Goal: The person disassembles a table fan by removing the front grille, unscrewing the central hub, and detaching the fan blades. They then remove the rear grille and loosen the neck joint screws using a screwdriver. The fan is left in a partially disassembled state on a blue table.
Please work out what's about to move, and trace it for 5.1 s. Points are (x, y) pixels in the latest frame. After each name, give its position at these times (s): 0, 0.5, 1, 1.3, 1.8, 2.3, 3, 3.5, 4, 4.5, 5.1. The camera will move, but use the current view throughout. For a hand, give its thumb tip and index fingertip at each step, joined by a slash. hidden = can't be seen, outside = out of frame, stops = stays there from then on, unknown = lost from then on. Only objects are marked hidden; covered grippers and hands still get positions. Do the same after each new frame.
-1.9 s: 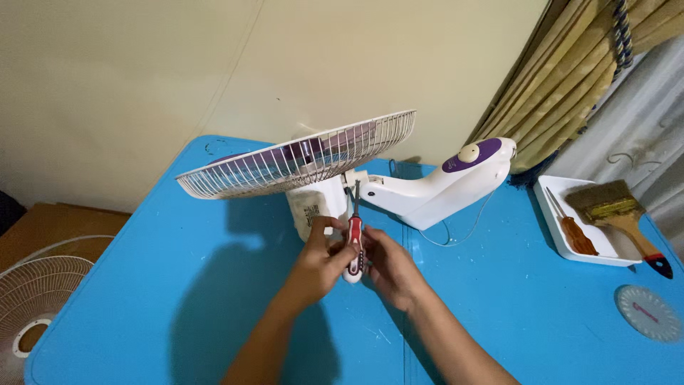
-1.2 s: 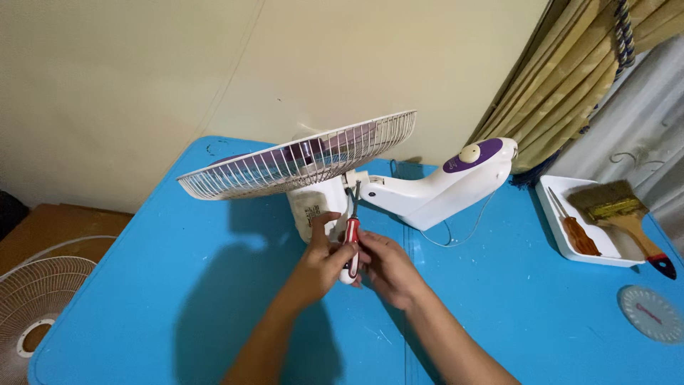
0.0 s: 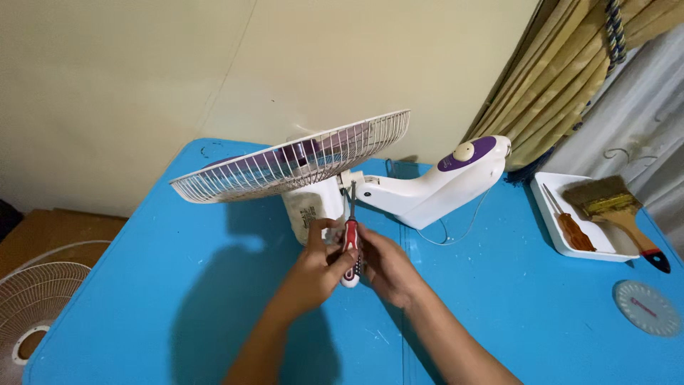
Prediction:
left hand: (354, 248)/(337, 223) (360, 263)/(343, 233) (363, 264)/(341, 233) (358, 253)/(342, 217) (358, 256)/(342, 218) (358, 253)/(353, 225) (359, 274)/(332, 222) (361, 272)/(338, 226) (360, 269)/(335, 223) (346, 234)/(335, 219) (340, 209)/(352, 183)
right hand: (364, 228)/(346, 237) (364, 226)/(351, 241) (359, 229)/(345, 242) (358, 228)/(347, 242) (358, 226)/(346, 242) (358, 229)/(347, 243) (351, 234)/(347, 246) (354, 233)/(342, 246) (350, 236)/(343, 247) (356, 232)/(346, 242) (360, 229)/(354, 239)

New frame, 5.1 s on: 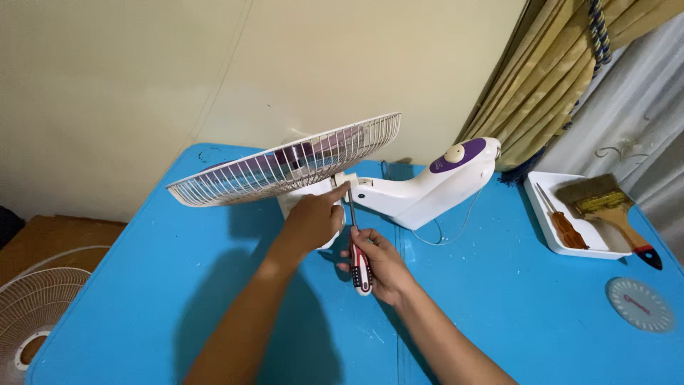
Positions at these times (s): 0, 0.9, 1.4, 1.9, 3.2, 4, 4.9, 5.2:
stars-and-stripes handled screwdriver: (357, 244) (392, 259) (464, 279) (501, 258) (477, 241) (492, 256) (469, 260) (469, 260)
left hand: (336, 209)/(348, 184) (373, 196)/(373, 194) (432, 212)/(429, 199) (446, 243)/(442, 240) (433, 236)/(435, 234) (492, 261)/(492, 249) (455, 259)/(459, 253) (376, 236)/(376, 224)
right hand: (357, 229)/(351, 240) (381, 248)/(387, 248) (447, 273)/(452, 273) (484, 253)/(496, 259) (456, 242)/(455, 232) (547, 233)/(550, 231) (504, 217)/(506, 214) (448, 205)/(481, 187)

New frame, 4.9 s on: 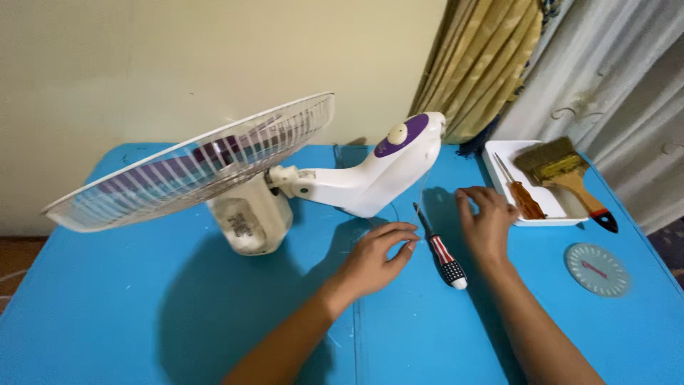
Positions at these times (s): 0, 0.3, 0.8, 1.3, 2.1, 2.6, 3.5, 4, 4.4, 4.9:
white table fan body with rear grille: (265, 179) (265, 179) (258, 178) (261, 178) (254, 184) (251, 188) (266, 200) (274, 188) (264, 190) (264, 190)
purple three-blade fan propeller: (218, 152) (218, 152) (218, 152) (218, 152) (224, 148) (215, 159) (243, 185) (256, 185) (248, 183) (252, 188)
translucent white hub cap nut: hidden hidden hidden hidden hidden (209, 145) (242, 182) (257, 183) (247, 182) (252, 188)
left hand: (411, 248)/(416, 240) (326, 235)/(325, 222) (254, 224)/(205, 215) (235, 225)/(198, 222) (70, 167)/(135, 164) (72, 238)/(93, 198) (111, 271)/(86, 216) (143, 242)/(133, 225) (157, 229)/(91, 210) (183, 205)/(139, 184)
right hand: (459, 196)/(461, 192) (400, 192)/(432, 170) (312, 207)/(320, 174) (294, 195)/(300, 164) (298, 199)/(299, 170) (302, 206)/(302, 187) (374, 160)/(365, 153) (367, 144)/(364, 134) (347, 157)/(357, 131) (258, 208)/(241, 182)

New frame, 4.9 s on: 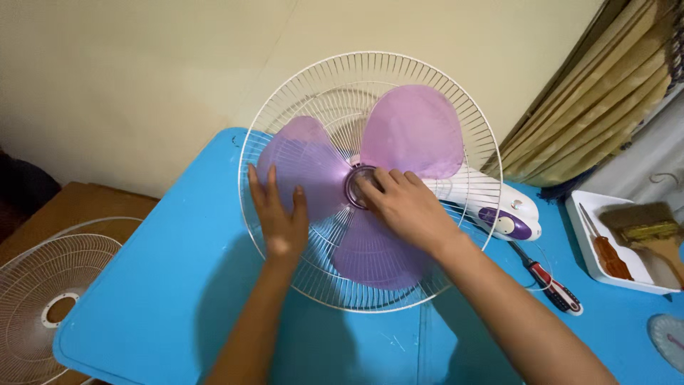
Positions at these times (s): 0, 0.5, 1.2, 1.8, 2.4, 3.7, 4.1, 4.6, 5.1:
translucent white hub cap nut: (366, 187) (369, 190) (368, 191) (364, 189) (365, 188) (365, 189) (363, 190) (371, 186) (435, 216)
left hand: (300, 189)/(273, 164) (302, 191)/(284, 173) (305, 201)/(290, 180) (343, 218)/(334, 197) (345, 217)/(335, 196) (345, 220)/(336, 198) (345, 219)/(335, 198) (345, 219)/(336, 199) (363, 234)/(353, 203)
right hand: (369, 205)/(361, 179) (378, 205)/(376, 188) (359, 199)/(385, 186) (368, 222)/(381, 203) (373, 219)/(387, 193) (382, 219)/(386, 232) (369, 222)/(382, 184) (367, 203)/(382, 177) (437, 230)/(448, 206)

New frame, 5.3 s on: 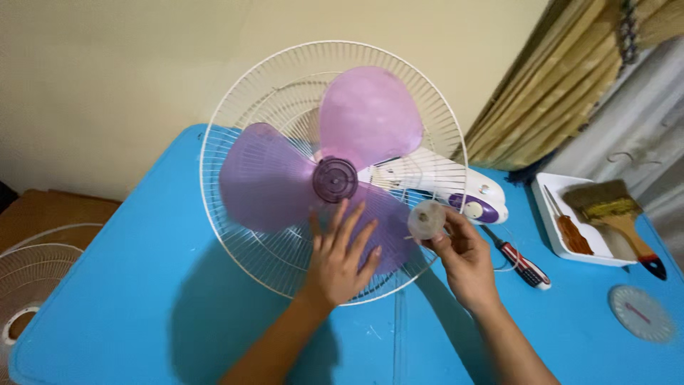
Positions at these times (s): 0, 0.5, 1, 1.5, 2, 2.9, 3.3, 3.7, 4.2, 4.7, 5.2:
purple three-blade fan propeller: (335, 180) (335, 180) (335, 180) (335, 180) (335, 180) (339, 182) (340, 179) (342, 178) (342, 184) (351, 180) (360, 179)
translucent white hub cap nut: (426, 220) (450, 244) (491, 249) (573, 273) (575, 274) stops
left hand: (378, 249)/(373, 221) (454, 271)/(439, 215) (476, 278)/(489, 245) (510, 293)/(517, 267) (477, 282)/(490, 263) (261, 203)/(241, 180) (255, 200)/(233, 180) (250, 198)/(237, 183) (243, 198)/(221, 187) (245, 202)/(216, 184) (250, 201)/(236, 179)
right hand: (435, 233)/(433, 208) (464, 256)/(452, 232) (508, 255)/(502, 246) (588, 282)/(585, 277) (563, 256)/(566, 249) (390, 196)/(390, 196) (394, 194)/(394, 198) (395, 195)/(394, 197) (400, 198)/(398, 198) (411, 197)/(410, 196) (421, 198)/(420, 193)

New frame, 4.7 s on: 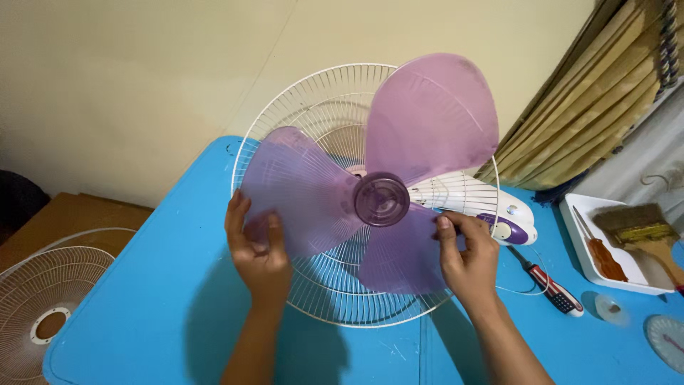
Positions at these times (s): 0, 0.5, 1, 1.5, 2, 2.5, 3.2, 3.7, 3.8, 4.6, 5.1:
purple three-blade fan propeller: (381, 199) (389, 198) (397, 199) (446, 208) (602, 230) outside outside outside outside outside outside
left hand: (274, 217)/(247, 198) (279, 217)/(266, 193) (283, 219)/(283, 200) (336, 239)/(334, 212) (473, 289)/(466, 244) (592, 340)/(592, 292) outside (666, 377)/(653, 348) (660, 373)/(645, 339) (649, 367)/(647, 347) (551, 319)/(570, 304)
right hand: (440, 219)/(439, 217) (451, 221)/(450, 215) (459, 227)/(467, 210) (532, 255)/(523, 251) outside outside outside outside outside outside (580, 313)/(615, 284)

